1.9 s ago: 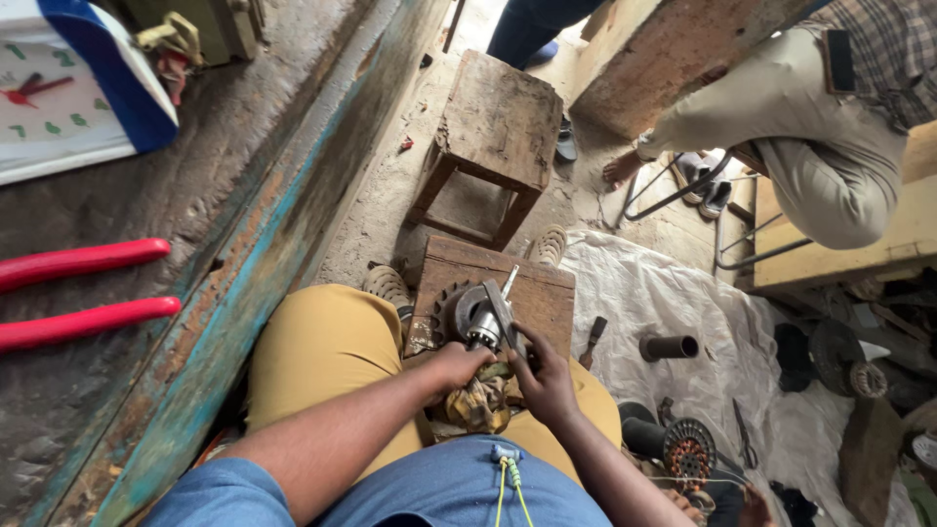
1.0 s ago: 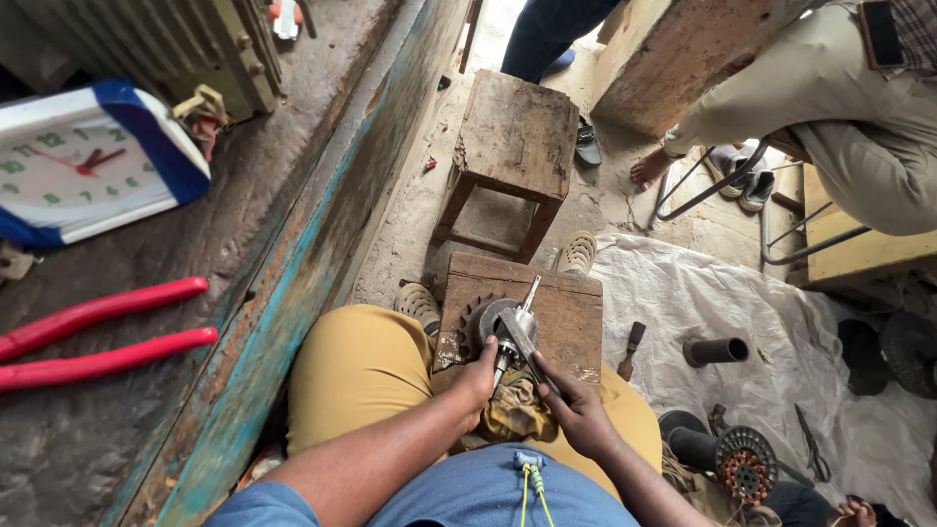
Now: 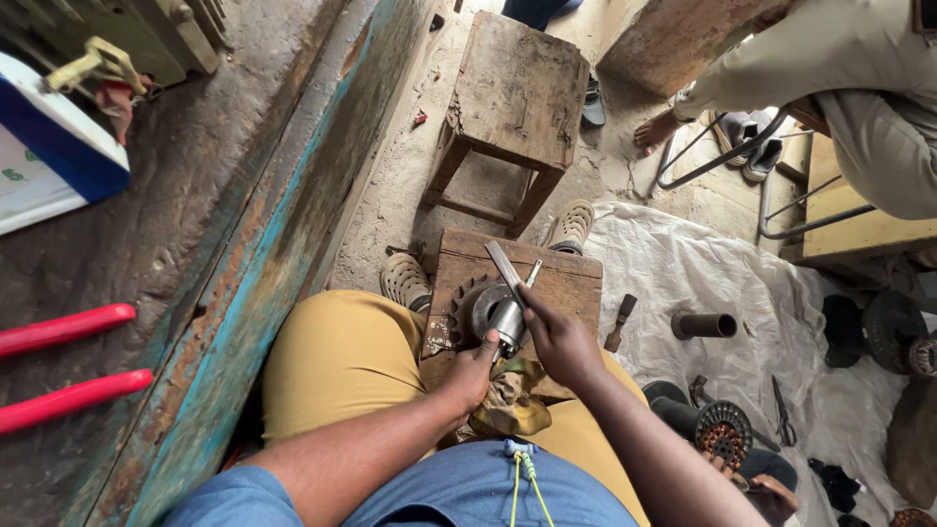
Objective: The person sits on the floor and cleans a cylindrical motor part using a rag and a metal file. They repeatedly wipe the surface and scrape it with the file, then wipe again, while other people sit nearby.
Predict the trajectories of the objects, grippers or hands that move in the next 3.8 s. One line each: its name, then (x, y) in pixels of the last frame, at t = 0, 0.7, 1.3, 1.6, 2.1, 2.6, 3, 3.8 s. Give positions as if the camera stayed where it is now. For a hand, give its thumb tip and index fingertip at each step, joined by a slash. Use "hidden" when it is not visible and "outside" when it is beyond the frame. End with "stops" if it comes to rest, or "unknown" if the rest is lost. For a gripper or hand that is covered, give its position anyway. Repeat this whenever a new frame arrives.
flat metal file: (507, 272) (500, 309) (502, 275) (507, 312) (510, 312) (517, 316) (517, 298) (526, 271)
right hand: (529, 316)/(523, 287) (521, 349)/(513, 314) (522, 322)/(518, 290) (527, 358)/(520, 321) (528, 361)/(523, 323) (531, 367)/(527, 329) (527, 346)/(527, 312) (534, 321)/(537, 290)

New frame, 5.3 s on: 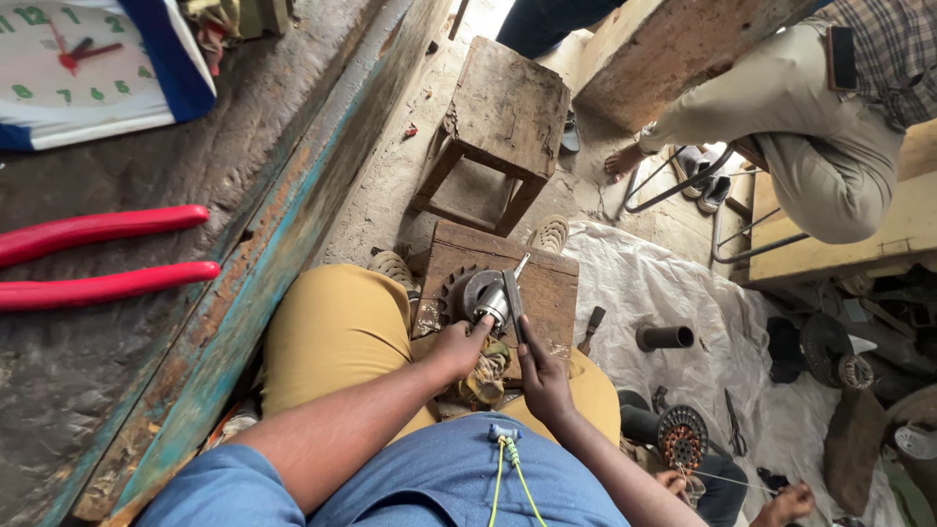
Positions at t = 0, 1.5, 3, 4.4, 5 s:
flat metal file: (515, 305) (498, 265) (502, 263) (493, 271) (497, 261)
right hand: (522, 349)/(527, 317) (510, 311)/(508, 283) (513, 300)/(511, 275) stops

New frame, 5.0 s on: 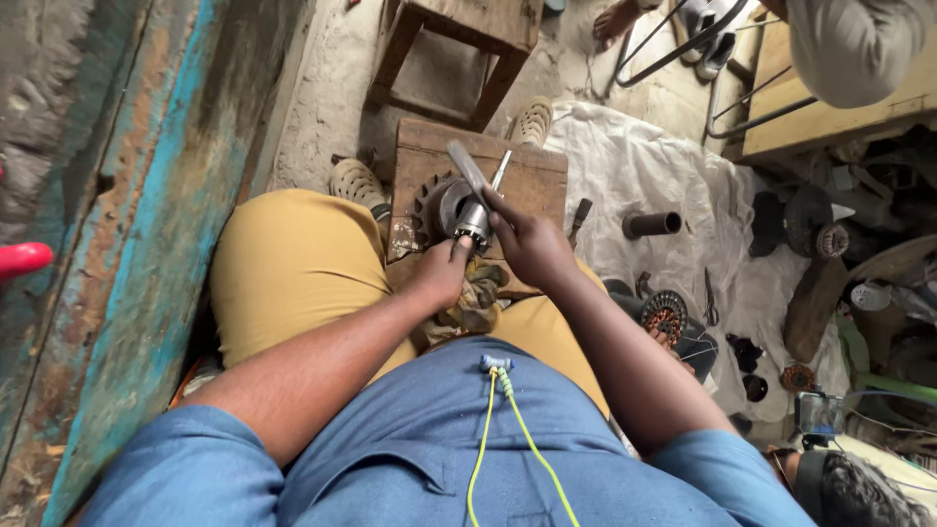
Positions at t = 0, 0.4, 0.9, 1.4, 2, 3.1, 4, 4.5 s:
flat metal file: (473, 174) (486, 167) (481, 169) (462, 203) (471, 179) (464, 166) (493, 179) (497, 183)
right hand: (496, 225)/(487, 195) (505, 225)/(502, 194) (495, 228)/(493, 196) (488, 247)/(479, 211) (493, 229)/(485, 195) (489, 217)/(480, 185) (504, 227)/(498, 188) (509, 239)/(506, 204)

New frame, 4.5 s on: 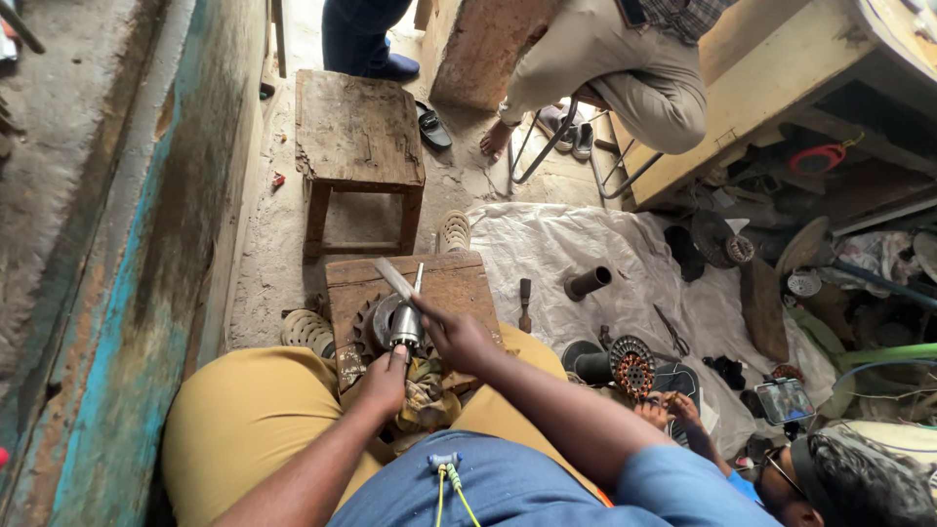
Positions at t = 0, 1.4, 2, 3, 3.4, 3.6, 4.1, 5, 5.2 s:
flat metal file: (403, 285) (388, 266) (390, 295) (385, 301) (394, 303) (394, 292) (391, 284) (424, 323) (451, 306)
left hand: (403, 347)/(404, 361) (423, 361)/(417, 374) (420, 356)/(415, 370) (433, 358)/(418, 374) (427, 360)/(419, 374) (426, 359)/(419, 372) (426, 360)/(419, 372) (424, 352)/(412, 366) (421, 348)/(405, 366)
right hand: (427, 326)/(416, 299) (417, 301)/(407, 277) (424, 332)/(411, 306) (413, 333)/(400, 305) (425, 335)/(411, 309) (425, 330)/(413, 305) (417, 320)/(407, 294) (451, 354)/(438, 326) (471, 339)/(464, 313)

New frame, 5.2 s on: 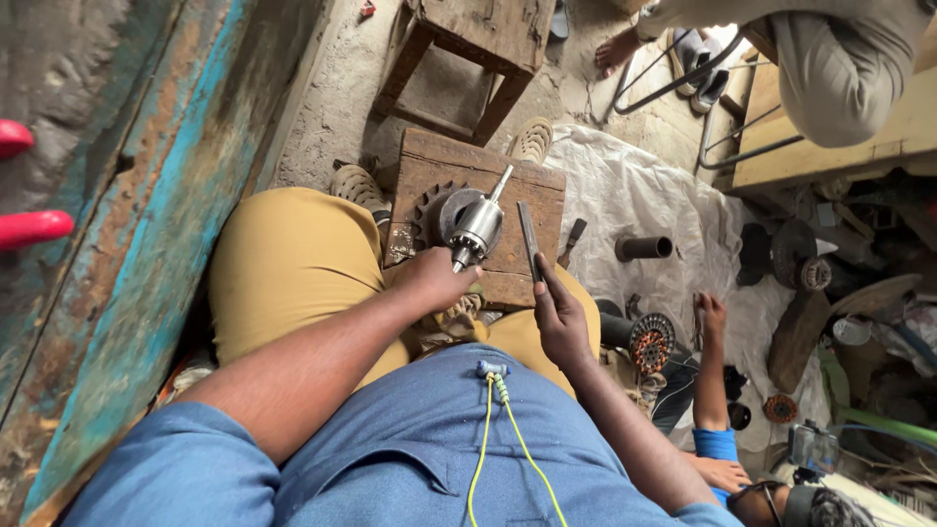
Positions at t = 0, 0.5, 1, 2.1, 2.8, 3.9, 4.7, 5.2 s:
flat metal file: (530, 242) (519, 253) (503, 256) (474, 192) (485, 188) (493, 241) (496, 283) (499, 329)
cylindrical motor rotor with shaft: (477, 225) (478, 230) (474, 232) (468, 235) (464, 228) (459, 227) (471, 324) (471, 324)
dirty yellow rag: (458, 318) (458, 318) (458, 318) (458, 318) (458, 318) (458, 318) (655, 370) (540, 250)
left hand: (480, 271)/(455, 281) (480, 271)/(463, 283) (476, 267)/(474, 293) (464, 276)/(451, 285) (463, 270)/(449, 278) (441, 277)/(414, 276) outside/(729, 468) (544, 231)/(559, 227)
right hand: (537, 286)/(540, 255) (531, 298)/(529, 268) (520, 309)/(517, 276) (488, 247)/(488, 213) (495, 239)/(495, 203) (506, 271)/(526, 244) (647, 338)/(607, 270) outside/(601, 377)

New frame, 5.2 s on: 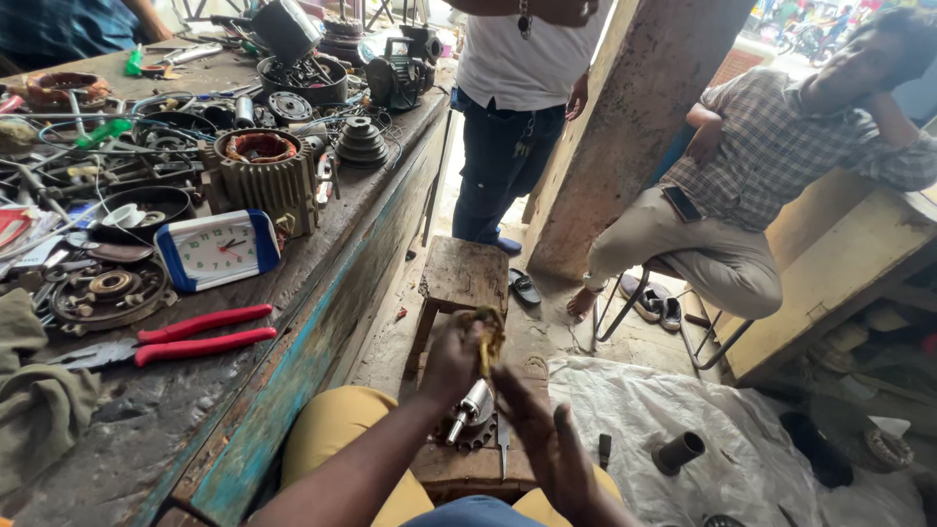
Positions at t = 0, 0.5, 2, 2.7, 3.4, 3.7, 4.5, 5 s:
dirty yellow rag: (479, 337) (545, 392) (533, 389) (489, 388) (521, 423) (471, 348) (518, 381) (484, 378)
left hand: (474, 326)/(486, 329) (531, 391)/(546, 401) (538, 400)/(560, 383) (494, 385)/(515, 360) (518, 420)/(526, 390) (457, 343)/(476, 345) (525, 427)/(539, 419) (483, 377)/(489, 350)
right hand: (566, 405)/(508, 366) (519, 438)/(552, 355) (544, 445)/(533, 374) (504, 521)/(532, 405) (549, 409)/(507, 401) (615, 364)/(530, 331) (534, 459)/(552, 341) (544, 414)/(518, 384)

